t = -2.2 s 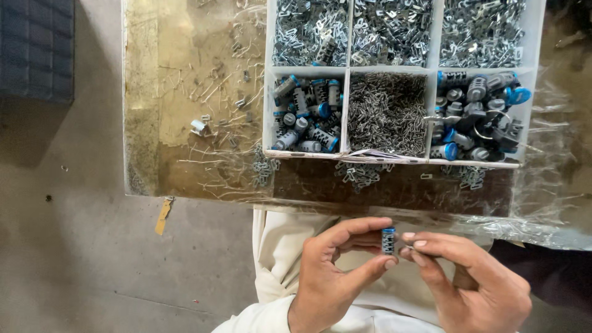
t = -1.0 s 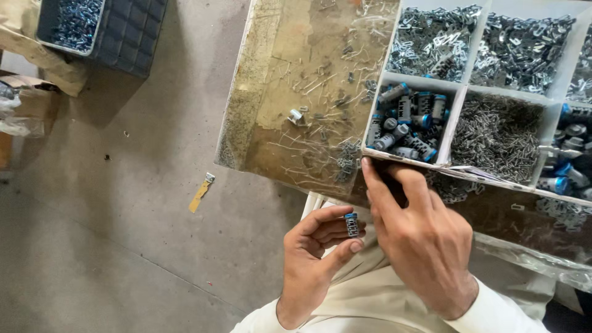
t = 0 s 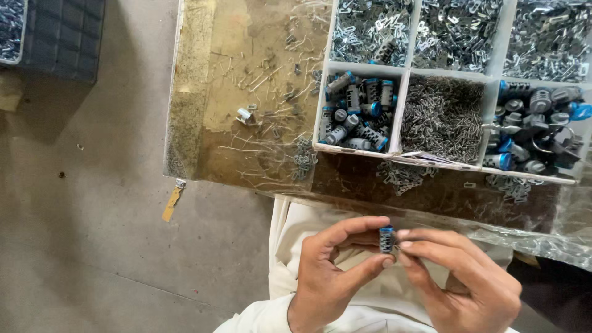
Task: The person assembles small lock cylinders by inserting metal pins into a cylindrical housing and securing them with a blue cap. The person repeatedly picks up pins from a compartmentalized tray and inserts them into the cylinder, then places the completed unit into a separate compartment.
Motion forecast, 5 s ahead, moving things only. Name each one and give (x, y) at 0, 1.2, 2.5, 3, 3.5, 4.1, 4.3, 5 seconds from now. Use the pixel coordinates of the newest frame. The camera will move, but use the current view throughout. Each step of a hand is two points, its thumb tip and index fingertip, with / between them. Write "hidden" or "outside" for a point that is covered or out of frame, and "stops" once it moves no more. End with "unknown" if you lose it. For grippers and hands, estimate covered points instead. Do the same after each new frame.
grey lock cylinder with blue cap: (387, 240) (404, 247) (393, 241) (398, 242) (406, 244) (397, 244) (401, 243) (407, 246)
left hand: (388, 262)/(383, 222) (408, 270)/(403, 227) (399, 263)/(391, 223) (401, 264)/(395, 223) (405, 264)/(405, 222) (403, 266)/(397, 225) (405, 267)/(398, 225) (409, 267)/(405, 224)
right hand: (404, 250)/(411, 238) (422, 260)/(431, 240) (434, 222)/(444, 201) (420, 250)/(428, 236) (414, 256)/(421, 242) (439, 225)/(452, 204) (431, 243)/(440, 229) (418, 260)/(425, 245)

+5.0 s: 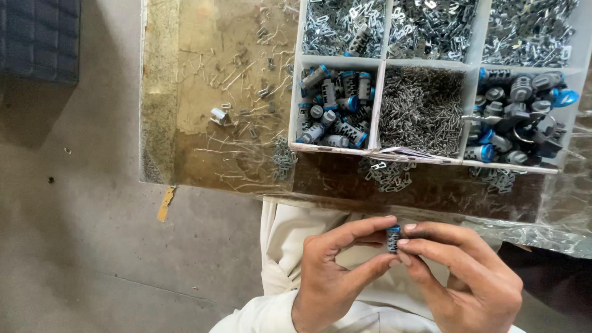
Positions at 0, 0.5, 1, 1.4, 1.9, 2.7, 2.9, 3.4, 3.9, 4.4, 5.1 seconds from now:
grey lock cylinder with blue cap: (393, 239) (405, 240) (393, 257) (384, 250) (371, 308) hidden hidden hidden hidden hidden hidden
grey lock cylinder with blue cap: hidden hidden hidden hidden hidden (395, 133) (417, 171) (453, 62) (445, 84) (448, 89) (448, 90)
black-headed keys on a ring: (525, 129) (525, 129) (541, 125) (445, 241) (395, 293) hidden hidden hidden hidden hidden hidden
left hand: (396, 260)/(390, 216) (394, 259)/(394, 229) (390, 267)/(387, 244) (382, 265)/(381, 242) (359, 237)/(342, 196) (388, 148)/(393, 108) (407, 195)/(416, 145) (441, 94)/(480, 26) (437, 112)/(465, 60) (435, 123)/(464, 62) (433, 123)/(466, 63)
right hand: (405, 252)/(411, 237) (410, 248)/(418, 223) (540, 133)/(569, 114) (454, 237)/(448, 221) (380, 301)/(375, 279) (421, 195)/(443, 160) (428, 189)/(445, 166) (441, 128)/(456, 97) (452, 123)/(465, 97) (461, 122)/(476, 100) (456, 134)/(474, 112)

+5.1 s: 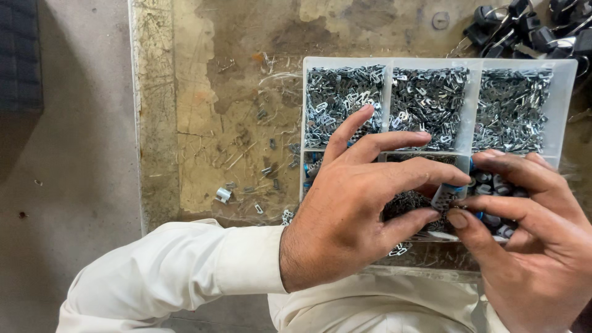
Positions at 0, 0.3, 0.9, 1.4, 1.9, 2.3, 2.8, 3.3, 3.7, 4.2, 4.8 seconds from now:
grey lock cylinder with blue cap: (447, 196) (444, 196) (444, 195) (446, 200) (447, 195) (446, 199) (446, 202) (447, 200) (446, 201) (441, 193) (488, 244)
left hand: (433, 221)/(463, 178) (431, 223)/(457, 177) (430, 219)/(460, 176) (435, 227)/(462, 180) (436, 221)/(466, 176) (435, 226)/(461, 177) (437, 230)/(459, 181) (439, 230)/(460, 180) (437, 230)/(459, 182) (429, 219)/(457, 176) (484, 263)/(517, 229)
right hand: (452, 214)/(469, 195) (461, 209)/(470, 204) (455, 207)/(468, 199) (474, 205)/(478, 201) (458, 207)/(470, 194) (463, 209)/(472, 200) (456, 216)/(466, 214) (463, 215)/(470, 215) (461, 209)/(472, 207) (466, 201)/(469, 198) outside

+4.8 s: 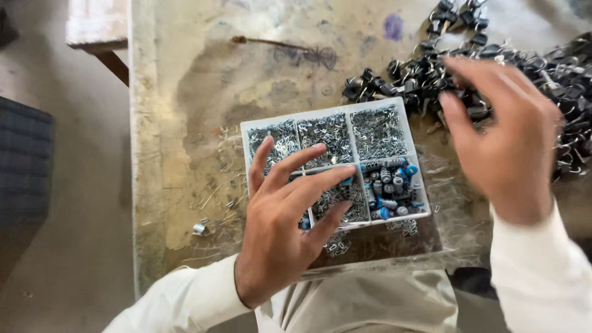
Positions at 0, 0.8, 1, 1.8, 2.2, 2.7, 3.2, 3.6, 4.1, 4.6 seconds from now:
grey lock cylinder with blue cap: (344, 189) (368, 294) (369, 297) (366, 294) (365, 292) (360, 286) (328, 267) (322, 267) (342, 266) (346, 269)
black-headed keys on a ring: hidden (440, 99) (448, 104) (504, 90) (393, 148) (387, 160) (388, 170) stops
left hand: (351, 205)/(352, 171) (374, 311)/(361, 274) (375, 316)/(362, 278) (371, 314)/(360, 275) (370, 311)/(361, 275) (365, 307)/(355, 271) (337, 287)/(325, 254) (331, 284)/(318, 252) (350, 286)/(339, 249) (350, 287)/(341, 249)
right hand: (448, 96)/(449, 71) (447, 101)/(441, 80) (452, 96)/(454, 84) (494, 100)/(496, 93) (405, 151)/(400, 139) (391, 169)/(391, 154) (347, 238)/(338, 221) (353, 241)/(351, 223) (358, 264)/(360, 248) (356, 266)/(359, 253)

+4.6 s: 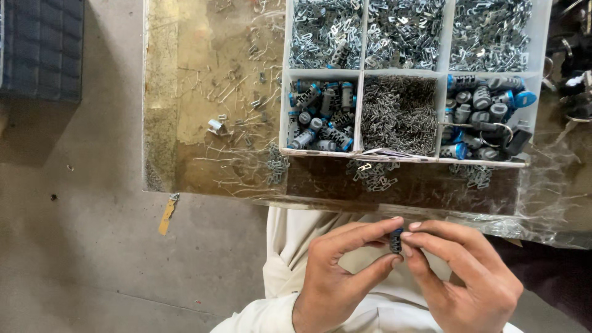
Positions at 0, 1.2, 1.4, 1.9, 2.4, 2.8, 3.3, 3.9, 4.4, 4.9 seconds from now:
grey lock cylinder with blue cap: (396, 241) (391, 238) (389, 233) (388, 234) (306, 220) (293, 217) (299, 217) (342, 227) (345, 232) (313, 213)
left hand: (394, 262)/(397, 219) (394, 260)/(390, 221) (395, 256)/(389, 215) (391, 257)/(389, 213) (315, 237)/(305, 201) (299, 234)/(290, 200) (304, 236)/(295, 202) (347, 248)/(340, 208) (349, 253)/(344, 211) (320, 233)/(311, 198)
right hand: (406, 243)/(415, 231) (444, 221)/(452, 208) (409, 245)/(414, 229) (405, 241)/(409, 225) (323, 207)/(306, 174) (317, 205)/(294, 174) (333, 211)/(320, 194) (367, 233)/(370, 218) (357, 236)/(361, 222) (337, 207)/(323, 177)

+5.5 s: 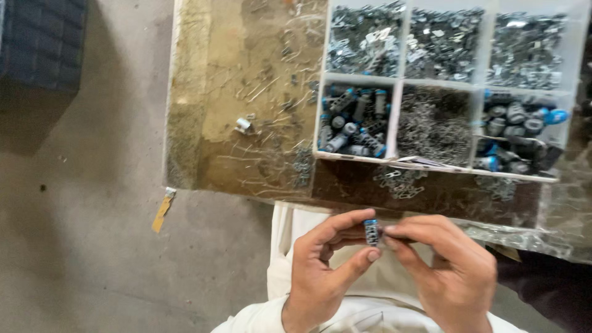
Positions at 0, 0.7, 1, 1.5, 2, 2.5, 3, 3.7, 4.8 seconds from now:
grey lock cylinder with blue cap: (372, 232) (389, 239) (395, 247) (404, 246) (406, 246) (410, 245) (362, 230) (314, 217) (346, 227)
left hand: (378, 255)/(369, 214) (391, 262)/(387, 220) (400, 270)/(393, 228) (409, 267)/(401, 228) (410, 269)/(404, 228) (412, 265)/(409, 223) (364, 252)/(358, 211) (321, 237)/(310, 201) (349, 249)/(344, 208)
right hand: (390, 243)/(396, 226) (411, 247)/(412, 230) (486, 218)/(501, 202) (456, 236)/(462, 220) (418, 258)/(425, 242) (420, 258)/(427, 244) (386, 236)/(381, 212) (350, 213)/(346, 196) (376, 234)/(371, 216)

